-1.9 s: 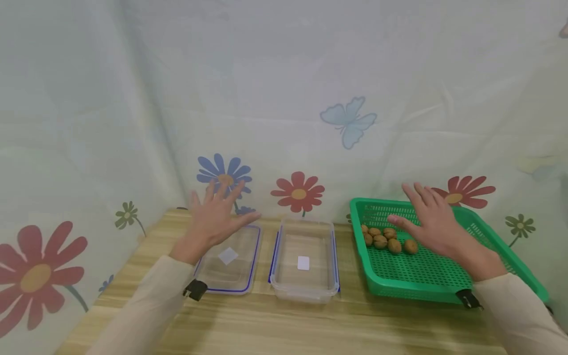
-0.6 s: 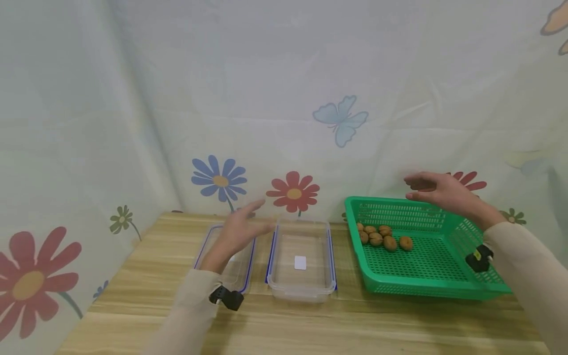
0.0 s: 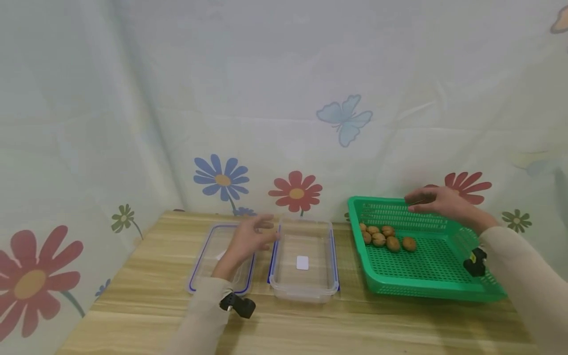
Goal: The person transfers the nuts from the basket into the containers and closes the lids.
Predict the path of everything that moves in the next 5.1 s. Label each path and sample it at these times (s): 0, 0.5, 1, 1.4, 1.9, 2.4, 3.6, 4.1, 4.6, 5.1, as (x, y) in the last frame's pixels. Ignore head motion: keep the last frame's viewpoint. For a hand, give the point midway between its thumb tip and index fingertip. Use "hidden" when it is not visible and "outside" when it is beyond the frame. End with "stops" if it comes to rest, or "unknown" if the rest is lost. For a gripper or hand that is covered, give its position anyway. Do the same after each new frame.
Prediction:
brown walnut: (409, 244) (409, 244) (409, 244) (409, 243) (409, 242) (405, 227) (378, 204) (352, 210) (334, 224) (311, 240)
right hand: (397, 204) (400, 218) (399, 231) (397, 237) (397, 237) (394, 223) (370, 201) (346, 208) (328, 221) (306, 236)

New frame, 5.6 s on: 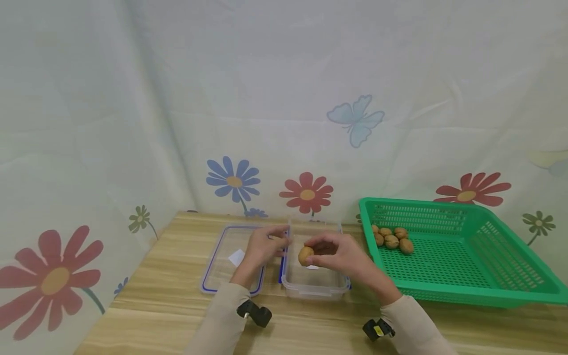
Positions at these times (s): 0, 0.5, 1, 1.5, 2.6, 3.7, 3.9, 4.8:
brown walnut: (306, 256) (298, 267) (296, 272) (296, 274) (298, 276) stops
right hand: (299, 251) (290, 263) (289, 267) (289, 272) (294, 265) (354, 200) (367, 196) (389, 211)

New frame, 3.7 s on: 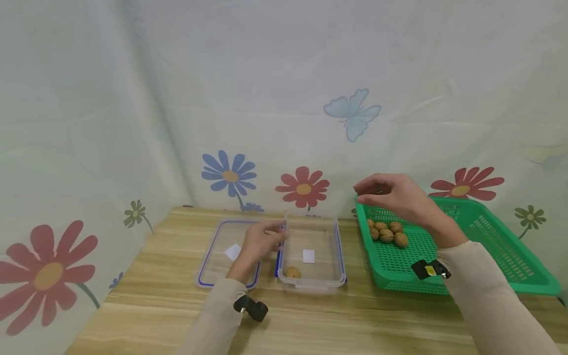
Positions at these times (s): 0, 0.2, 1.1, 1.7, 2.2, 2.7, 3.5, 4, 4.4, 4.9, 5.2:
brown walnut: (400, 240) (400, 240) (400, 240) (400, 240) (400, 240) (401, 240) (401, 240) (398, 230) (394, 221) (388, 210) (382, 207)
right hand: (349, 195) (362, 191) (385, 206) (388, 218) (390, 226) (390, 232) (390, 235) (389, 227) (386, 217) (380, 208) (377, 205)

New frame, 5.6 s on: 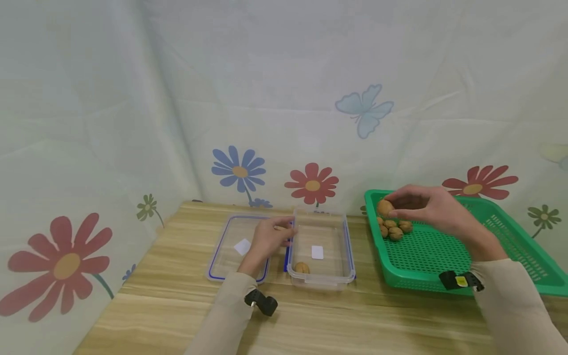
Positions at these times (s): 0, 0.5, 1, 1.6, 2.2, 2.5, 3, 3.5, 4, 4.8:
brown walnut: (385, 209) (367, 218) (348, 231) (332, 246) (322, 257) (319, 262) (316, 266) stops
right hand: (379, 207) (363, 216) (344, 229) (326, 241) (315, 253) (311, 259) (309, 262) stops

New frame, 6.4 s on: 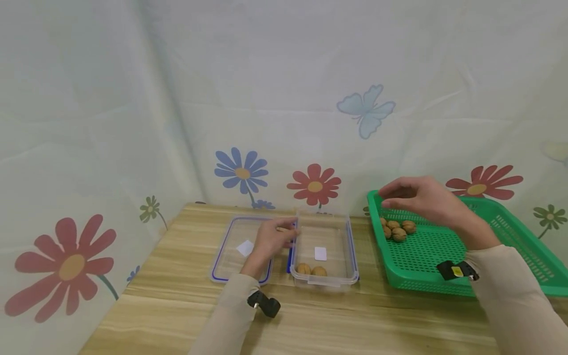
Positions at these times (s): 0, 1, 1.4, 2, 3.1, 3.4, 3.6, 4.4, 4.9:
brown walnut: (408, 227) (408, 227) (408, 227) (408, 227) (408, 227) (409, 230) (410, 231) (407, 215) (400, 202)
right hand: (373, 200) (389, 200) (392, 203) (396, 210) (399, 222) (399, 226) (399, 226) (397, 211) (393, 198)

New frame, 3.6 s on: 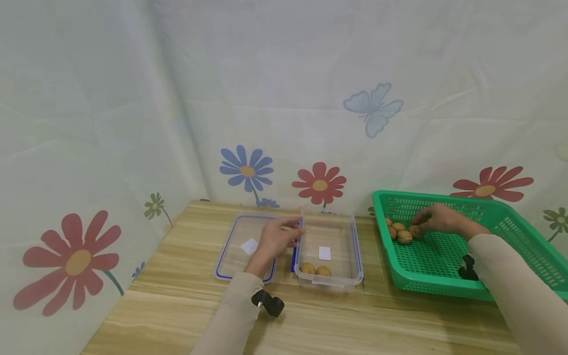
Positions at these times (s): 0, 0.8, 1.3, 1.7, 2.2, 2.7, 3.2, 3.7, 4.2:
brown walnut: (416, 232) (414, 216) (407, 202) (398, 202) (382, 217) (366, 228) (359, 237) (352, 248) (347, 258)
right hand: (405, 226) (403, 211) (400, 198) (391, 198) (376, 212) (360, 224) (353, 232) (345, 245) (338, 255)

